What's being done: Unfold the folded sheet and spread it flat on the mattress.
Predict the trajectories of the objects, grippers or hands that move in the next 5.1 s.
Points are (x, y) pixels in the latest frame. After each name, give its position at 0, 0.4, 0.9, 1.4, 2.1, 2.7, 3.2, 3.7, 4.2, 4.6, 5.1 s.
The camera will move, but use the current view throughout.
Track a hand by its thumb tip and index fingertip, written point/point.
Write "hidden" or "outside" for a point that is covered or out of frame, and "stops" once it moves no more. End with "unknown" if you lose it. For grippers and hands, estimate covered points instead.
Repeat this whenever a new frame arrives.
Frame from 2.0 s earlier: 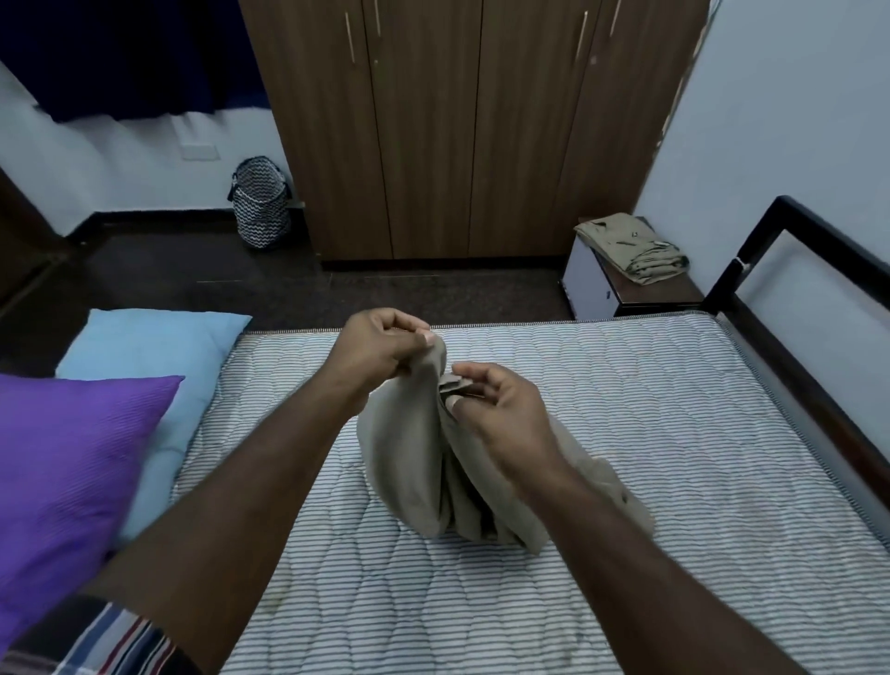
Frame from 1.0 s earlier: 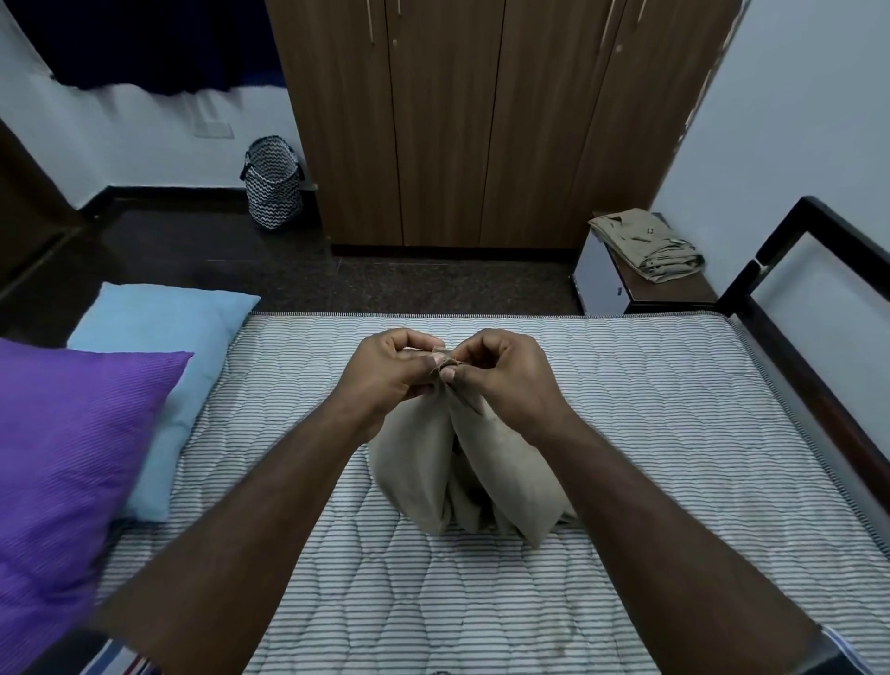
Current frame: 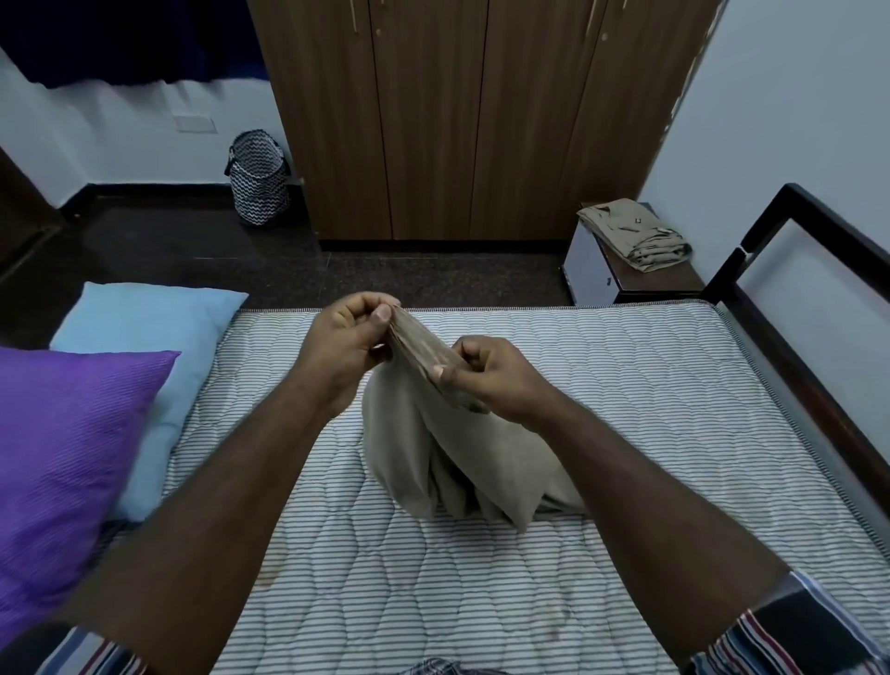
beige striped bed sheet: (456, 438) (433, 404) (410, 418) (387, 418) (366, 434) (419, 295) (414, 359) (418, 383) (417, 380) (457, 394) (463, 380)
left hand: (387, 309)/(397, 310) (278, 257)/(287, 249) (247, 274)/(249, 271) (184, 288)/(188, 278) (160, 322)/(166, 315) (174, 178)/(185, 177) (256, 258)/(261, 255) (167, 243)/(180, 235) (169, 249)/(184, 247) (297, 354)/(305, 361) (287, 293)/(295, 297)
right hand: (435, 372)/(456, 378) (424, 452)/(431, 493) (427, 475)/(437, 475) (409, 482)/(419, 484) (499, 476)/(501, 469) (735, 113)/(719, 42) (685, 228)/(643, 201) (671, 257)/(653, 227) (678, 231)/(696, 252) (589, 332)/(584, 340) (636, 258)/(626, 267)

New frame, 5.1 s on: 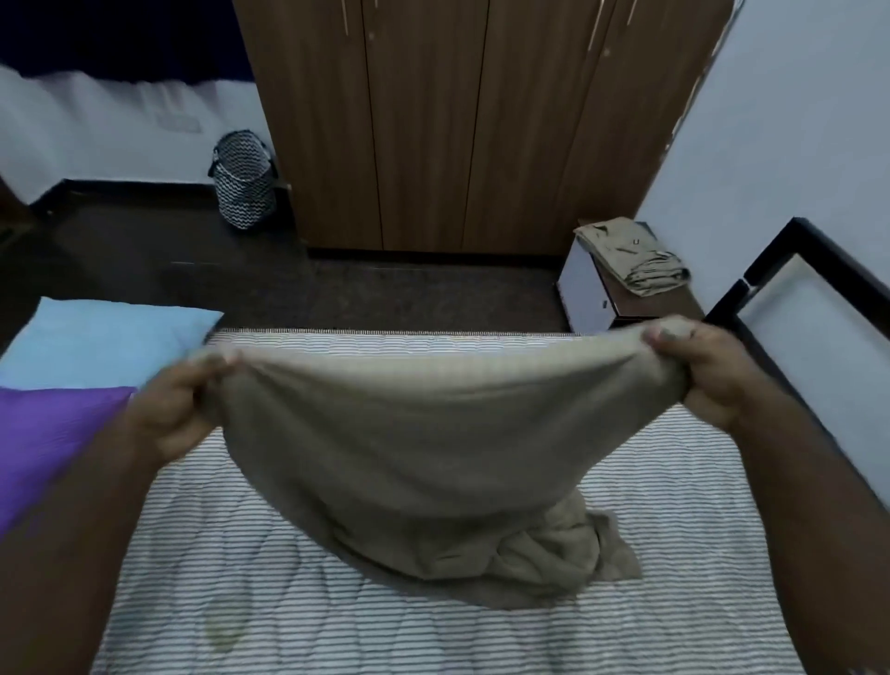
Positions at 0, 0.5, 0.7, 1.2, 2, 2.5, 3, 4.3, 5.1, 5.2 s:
beige striped bed sheet: (445, 466) (430, 412) (443, 474) (455, 436) (384, 381) (370, 338) (376, 368) (384, 450) (376, 425) (389, 420)
left hand: (241, 357)/(254, 355) (212, 343)/(234, 331) (261, 427)/(271, 421) (237, 343)/(247, 348) (135, 163)/(153, 188) (16, 59)/(82, 86) (65, 153)/(132, 168) (159, 330)/(179, 341) (38, 214)/(92, 232) (128, 294)/(162, 303)
right hand: (651, 335)/(635, 332) (670, 292)/(633, 277) (583, 372)/(578, 368) (575, 302)/(577, 308) (675, 153)/(680, 191) (804, 30)/(745, 55) (705, 143)/(669, 159) (653, 198)/(652, 223) (677, 196)/(670, 199) (652, 216)/(650, 196)

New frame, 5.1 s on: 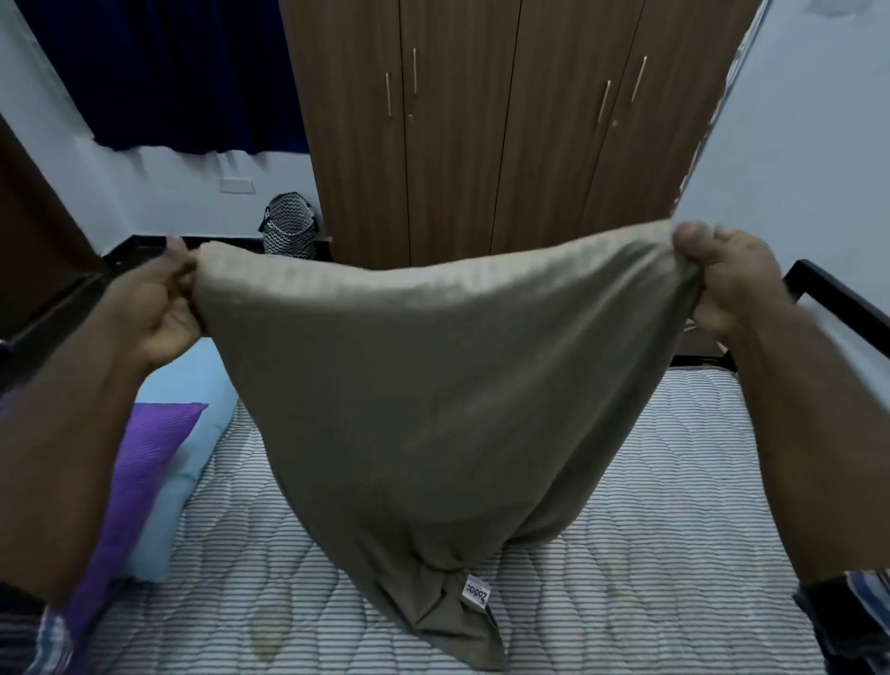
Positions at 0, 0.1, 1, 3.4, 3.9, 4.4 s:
beige striped bed sheet: (438, 411) (446, 410) (440, 394) (434, 376) (438, 355) (454, 317)
left hand: (202, 247)/(237, 260) (250, 308)/(269, 317) (255, 202)/(258, 223) (243, 202)/(251, 189) (262, 213)/(264, 180) (272, 164)/(279, 154)
right hand: (673, 231)/(668, 234) (655, 246)/(652, 232) (674, 189)/(710, 168) (629, 240)/(630, 214) (640, 213)/(659, 217) (626, 179)/(633, 185)

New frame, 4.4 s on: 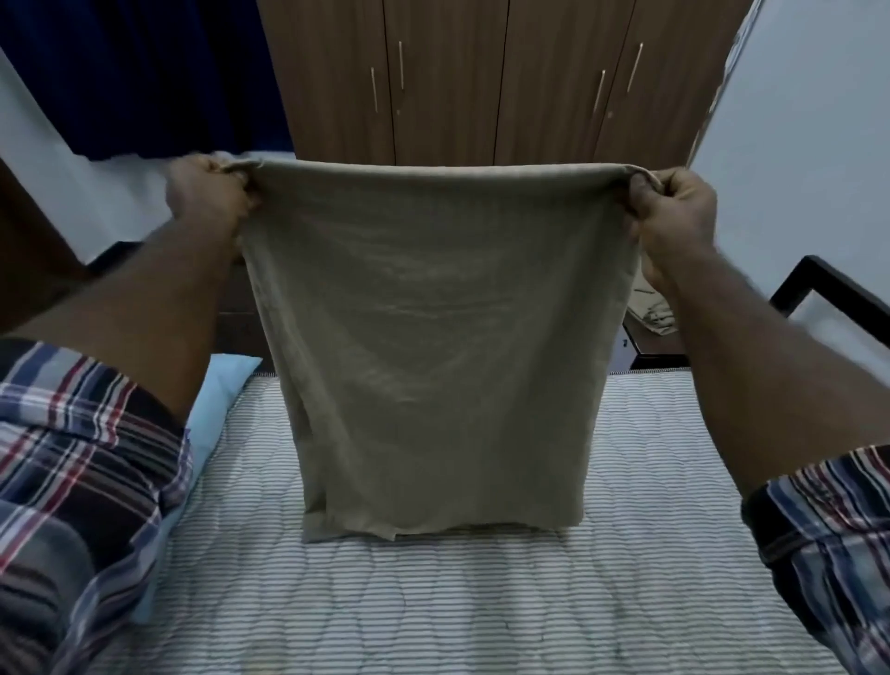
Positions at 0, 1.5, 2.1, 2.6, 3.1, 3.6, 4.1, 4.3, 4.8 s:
beige striped bed sheet: (445, 341) outside (378, 653) (406, 548) (426, 554) (418, 549) (413, 559) (408, 555) (391, 562)
left hand: (239, 178)/(247, 167) outside (223, 590)/(221, 591) (296, 450)/(296, 447) (346, 541)/(306, 528) (382, 540)/(362, 511) (398, 576)/(394, 556) (381, 595)/(384, 592) (416, 636)/(413, 637)
right hand: (631, 186)/(639, 194) outside (577, 658)/(576, 663) (537, 468)/(535, 464) (514, 538)/(537, 541) (508, 556)/(516, 545) (514, 564)/(541, 536) (435, 512)/(454, 480) (404, 503)/(420, 479)

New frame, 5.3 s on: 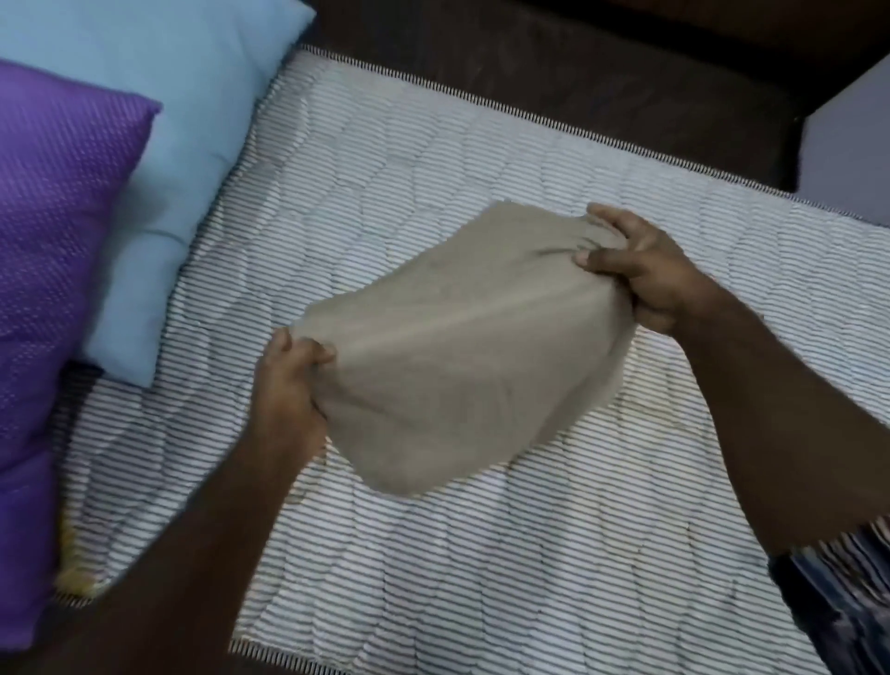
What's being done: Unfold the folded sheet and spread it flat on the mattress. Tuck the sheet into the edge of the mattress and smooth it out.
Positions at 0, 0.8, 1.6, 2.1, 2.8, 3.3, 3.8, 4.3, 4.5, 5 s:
beige striped bed sheet: (466, 345) (447, 401) (92, 538) hidden hidden hidden outside outside outside outside
left hand: (334, 360)/(336, 335) (321, 447)/(303, 439) (15, 573)/(3, 514) unknown
right hand: (574, 261)/(579, 214) (540, 467)/(567, 458) (158, 562)/(195, 476) unknown

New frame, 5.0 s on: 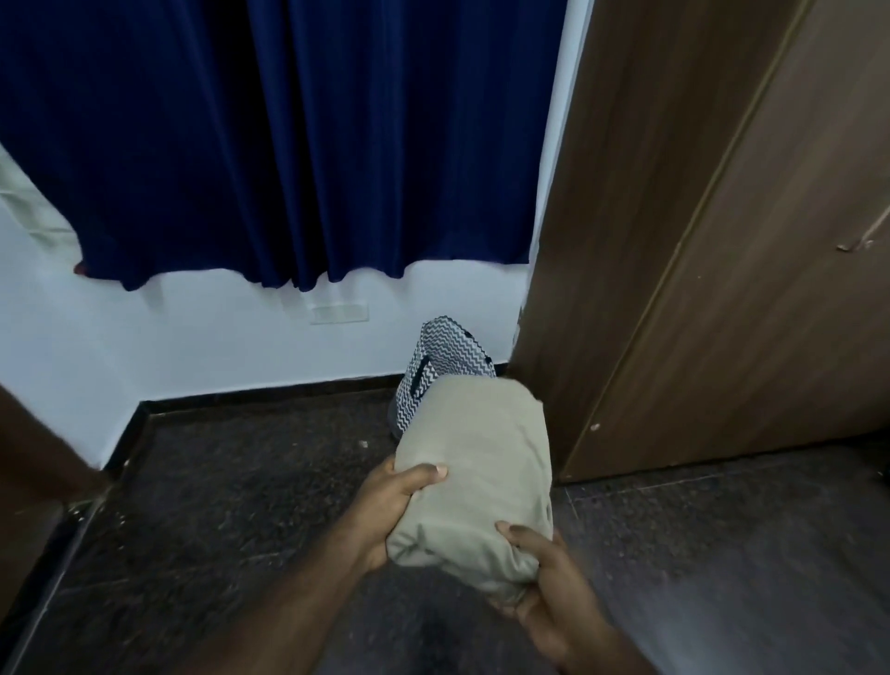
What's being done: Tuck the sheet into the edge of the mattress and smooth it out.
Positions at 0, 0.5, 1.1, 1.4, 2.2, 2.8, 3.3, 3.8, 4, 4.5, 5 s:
beige striped bed sheet: (473, 480) (479, 317) (460, 319) (439, 342) (439, 296) hidden hidden hidden hidden hidden hidden
left hand: (447, 478)/(442, 462) (463, 326)/(467, 334) (447, 355)/(445, 365) (431, 366)/(428, 363) (467, 312)/(459, 300) (687, 304)/(715, 276) outside outside outside outside outside
right hand: (494, 530)/(508, 494) (494, 335)/(500, 329) (472, 327)/(463, 319) (453, 355)/(455, 349) (481, 313)/(493, 305) (684, 311)/(725, 290) outside outside outside outside outside

